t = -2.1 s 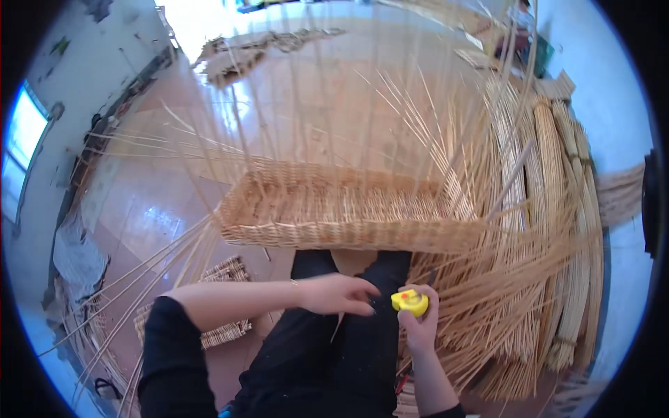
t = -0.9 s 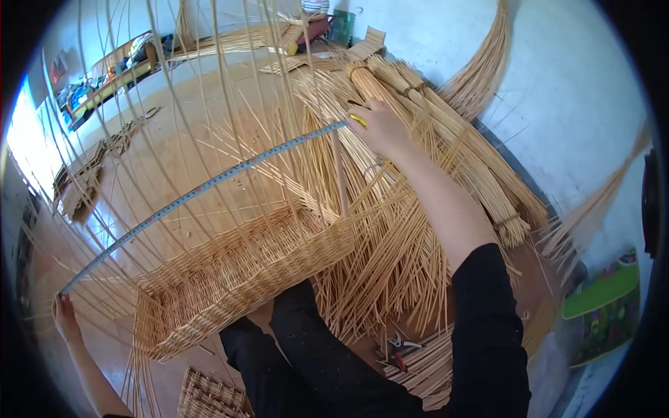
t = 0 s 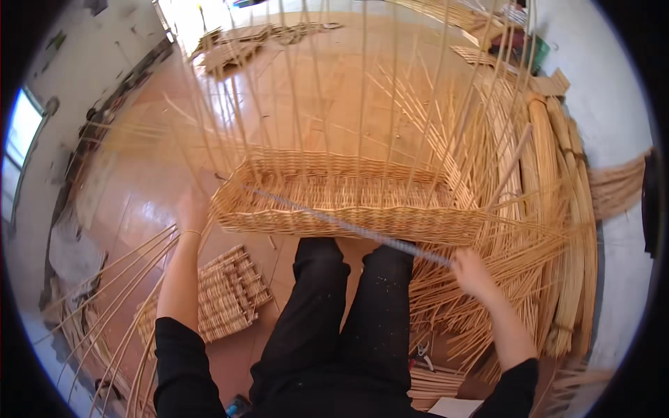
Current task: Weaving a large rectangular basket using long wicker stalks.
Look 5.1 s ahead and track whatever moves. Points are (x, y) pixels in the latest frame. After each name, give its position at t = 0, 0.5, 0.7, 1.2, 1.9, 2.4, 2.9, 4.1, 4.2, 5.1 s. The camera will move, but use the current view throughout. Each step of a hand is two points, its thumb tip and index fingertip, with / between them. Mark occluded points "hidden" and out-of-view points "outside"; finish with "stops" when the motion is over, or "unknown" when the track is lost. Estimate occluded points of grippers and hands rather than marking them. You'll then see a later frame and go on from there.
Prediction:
rectangular wicker basket with long protruding stalks: (347, 201) (328, 190) (327, 188) (316, 174) (333, 166) (355, 168) (330, 192) (338, 182) (333, 180) (324, 182)
yellow tape measure: (460, 265) (432, 329) (420, 349) (401, 357) (461, 323) stops
left hand: (194, 193)/(188, 193) (199, 232)/(193, 234) (200, 222)/(192, 224) (182, 242)/(175, 230) (298, 227)/(292, 211) (277, 270)/(275, 249) (267, 224)/(269, 213) (289, 250)/(289, 234) (273, 248)/(267, 237) (222, 242)/(229, 233)
right hand: (456, 262)/(457, 259) (430, 330)/(429, 326) (422, 347)/(422, 343) (410, 347)/(404, 340) (433, 316)/(438, 302) (252, 302)/(265, 257) (381, 279)/(384, 260) (351, 251)/(345, 242) (342, 249)/(335, 240) (278, 198)/(282, 213)

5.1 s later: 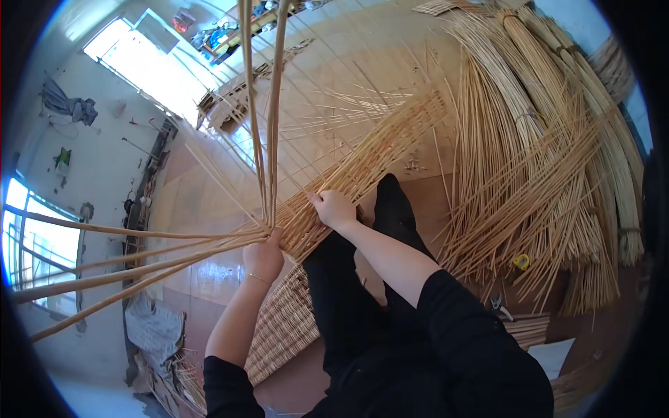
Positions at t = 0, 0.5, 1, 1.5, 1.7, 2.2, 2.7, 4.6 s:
rectangular wicker basket with long protruding stalks: (355, 176) (345, 183) (344, 188) (323, 197) (327, 199) (325, 203) (326, 202) (346, 185)
left hand: (275, 244)/(279, 236) (272, 273)/(272, 255) (297, 272)/(287, 262) (305, 258)/(308, 259) (304, 255)/(308, 257) (305, 255)/(309, 259) (323, 234)/(318, 235) (324, 210)/(320, 223)
right hand: (309, 195)/(319, 207) (293, 226)/(304, 236) (337, 214)/(343, 213) (296, 223)/(291, 216) (266, 229)/(248, 215) (277, 202)/(272, 187) (353, 198)/(355, 195) (300, 161)/(284, 137)

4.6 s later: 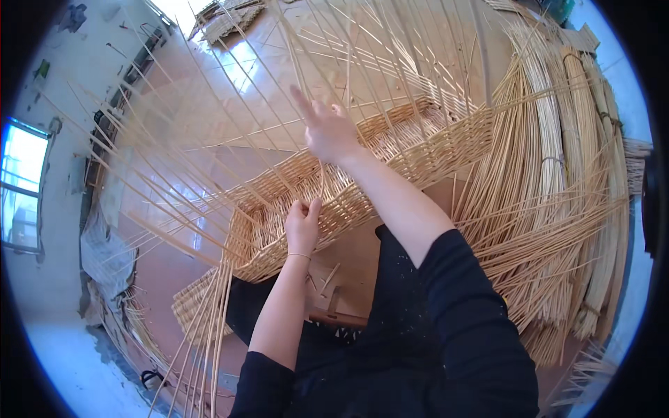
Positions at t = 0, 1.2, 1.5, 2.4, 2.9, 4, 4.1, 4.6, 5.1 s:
rectangular wicker basket with long protruding stalks: (355, 178) (364, 169) (386, 171) (413, 176) (423, 162) (429, 165) (403, 159) (392, 167) (438, 247)
left hand: (317, 198)/(308, 210) (350, 165)/(343, 178) (354, 181)/(342, 184) (408, 155)/(394, 160) (454, 124)/(451, 135) (401, 143)/(401, 124) (302, 224)/(307, 215) (218, 288)/(204, 262) (368, 256)/(371, 231)
right hand: (303, 127)/(291, 90) (386, 88)/(402, 55) (452, 122)/(454, 107) (495, 119)/(498, 114) (468, 82)/(470, 67) (466, 120)/(473, 110) (386, 181)/(391, 163) (179, 310)/(176, 292) (486, 218)/(471, 215)

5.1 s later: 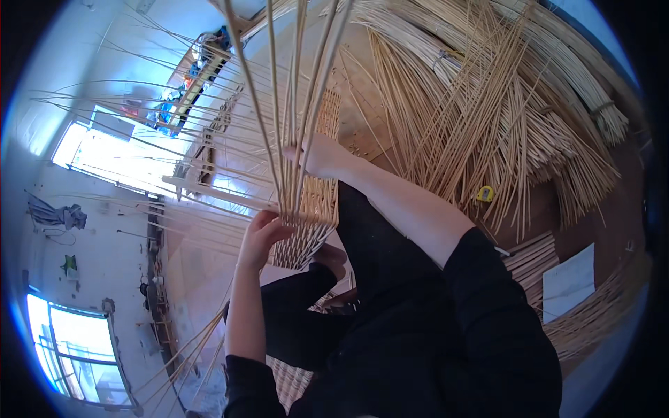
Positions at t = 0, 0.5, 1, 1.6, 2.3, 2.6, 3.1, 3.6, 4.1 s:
rectangular wicker basket with long protruding stalks: (308, 188) (309, 182) (295, 181) (282, 188) (275, 201) (271, 202) (273, 201) (277, 197) (268, 190)
left hand: (277, 220)/(279, 210) (305, 226)/(303, 218) (308, 239)/(298, 235) (303, 237)/(288, 235) (301, 237)/(286, 235) (297, 238)/(281, 236) (298, 235)/(282, 235) (295, 233)/(281, 233) (263, 219)/(257, 222)
right hand: (287, 153)/(297, 159) (319, 212)/(317, 206) (328, 209)/(329, 215) (314, 198)/(321, 205) (233, 202)/(214, 188) (265, 163)/(259, 162) (309, 180)/(311, 179) (295, 217)/(295, 212) (267, 212)/(262, 205)

